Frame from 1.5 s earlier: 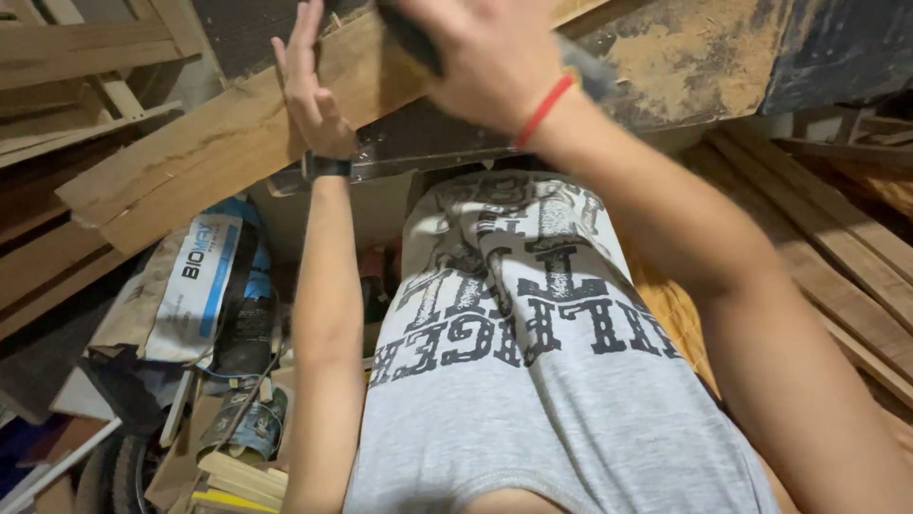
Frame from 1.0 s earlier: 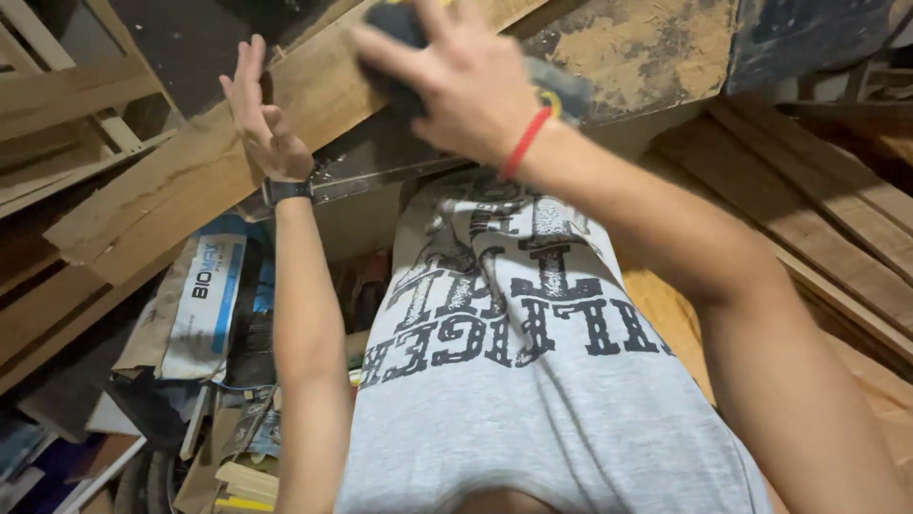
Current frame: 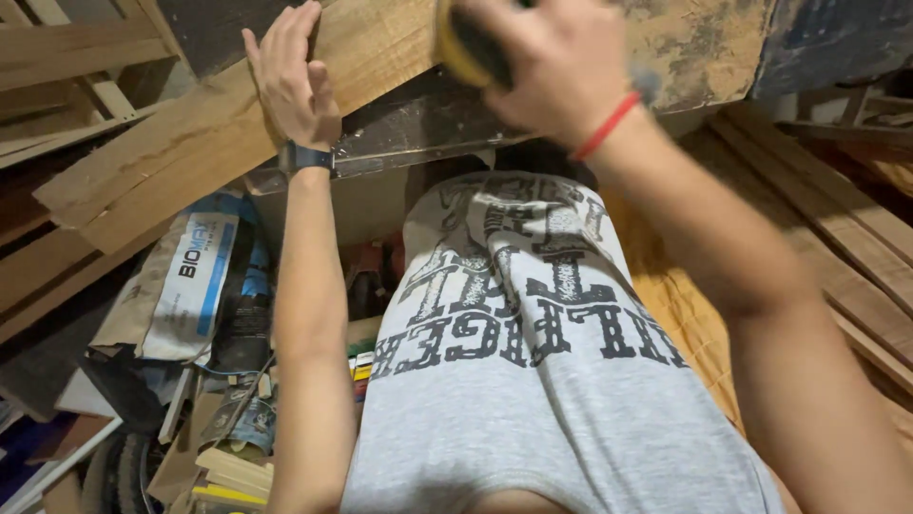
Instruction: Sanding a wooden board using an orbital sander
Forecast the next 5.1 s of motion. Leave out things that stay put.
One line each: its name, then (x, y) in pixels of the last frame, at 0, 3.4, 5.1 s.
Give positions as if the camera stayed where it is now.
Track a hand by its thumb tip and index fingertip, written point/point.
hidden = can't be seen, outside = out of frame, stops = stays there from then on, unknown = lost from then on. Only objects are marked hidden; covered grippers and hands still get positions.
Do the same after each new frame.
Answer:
long wooden board: (364, 50) (378, 46) (422, 15)
yellow and black orbital sander: (482, 40) outside hidden
left hand: (313, 75)/(322, 8) (304, 96)/(293, 7) (407, 82)/(319, 6)
right hand: (476, 69)/(437, 3) outside unknown

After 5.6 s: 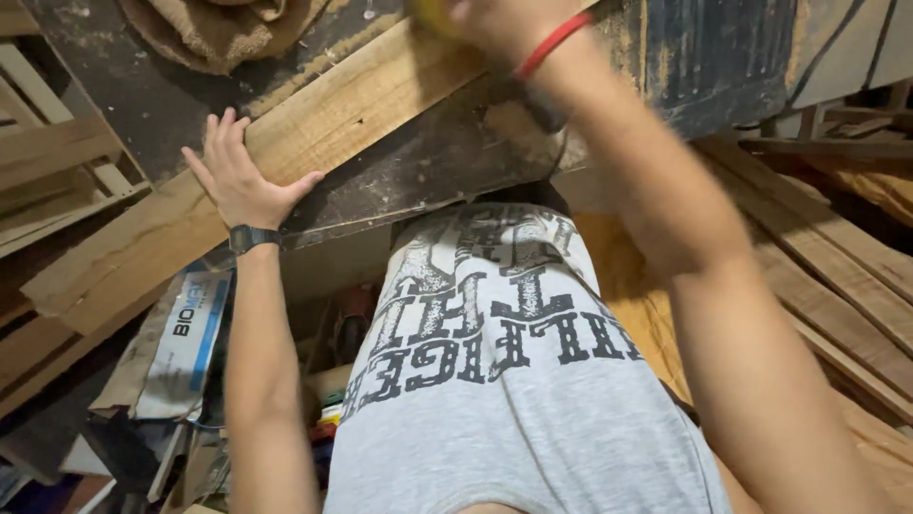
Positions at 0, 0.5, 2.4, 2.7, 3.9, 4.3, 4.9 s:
long wooden board: (335, 117) (329, 126) (342, 138) (343, 147) (350, 161) (371, 145) (349, 166)
yellow and black orbital sander: (454, 17) (585, 34) hidden (503, 63) (420, 125) (435, 119) (459, 109)
left hand: (327, 170)/(247, 120) (325, 189)/(246, 122) (270, 180)/(269, 160) (261, 184)/(273, 170) (274, 186)/(287, 183) stops
right hand: (391, 39)/outside (592, 28)/outside unknown

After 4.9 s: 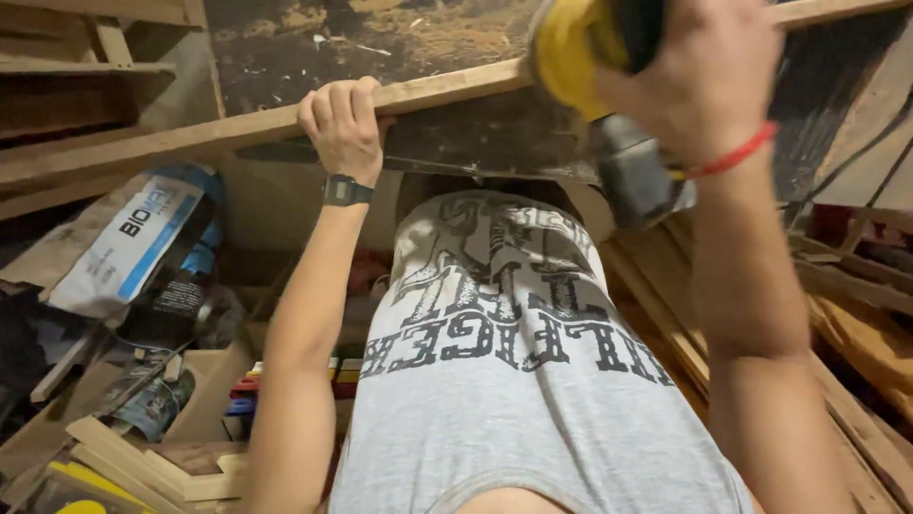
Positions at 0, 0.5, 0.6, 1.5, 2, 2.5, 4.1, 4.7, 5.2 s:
long wooden board: (435, 90) (406, 73) (423, 57) (426, 81) (520, 61) (435, 84) (419, 52) (392, 35) (426, 34)
yellow and black orbital sander: (599, 54) (472, 54) (535, 33) (604, 43) (475, 86) (669, 69) (624, 44) (500, 30) (656, 54)
left hand: (358, 81)/(370, 89) (379, 100)/(362, 29) (388, 107)/(366, 23) (384, 144)/(367, 50) (362, 136)/(357, 48) (358, 140)/(352, 54) (345, 104)/(340, 34) (329, 66)/(334, 31) (316, 33)/(320, 16)
right hand: (581, 64)/outside (491, 98)/outside (543, 60)/outside (598, 97)/outside (476, 131)/(437, 59) (662, 114)/(709, 18) (635, 57)/(696, 3) (495, 69)/outside (653, 71)/outside

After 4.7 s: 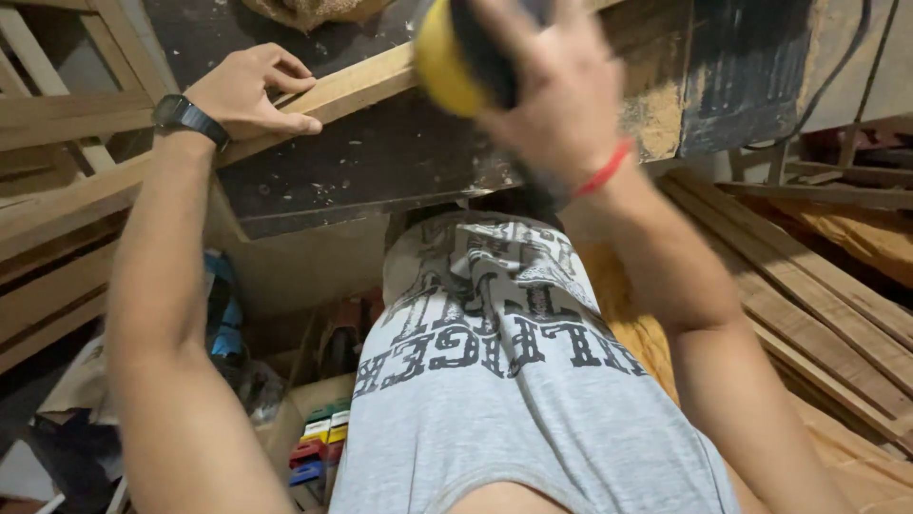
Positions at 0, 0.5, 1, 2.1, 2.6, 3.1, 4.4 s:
long wooden board: (364, 83) (396, 73) (392, 67) (399, 113) (365, 131) (401, 93) (362, 97)
yellow and black orbital sander: (474, 54) (621, 34) (631, 38) (521, 45) (420, 113) (650, 5) (578, 38)
left hand: (314, 127)/(310, 93) (296, 100)/(295, 85) (338, 94)/(340, 95) (370, 171)/(358, 108) (365, 168)/(361, 118) (355, 152)/(341, 116) (315, 136)/(294, 116)
right hand: (476, 90)/outside (622, 50)/outside (642, 70)/outside (521, 70)/outside (450, 156)/(385, 85) outside (580, 64)/outside

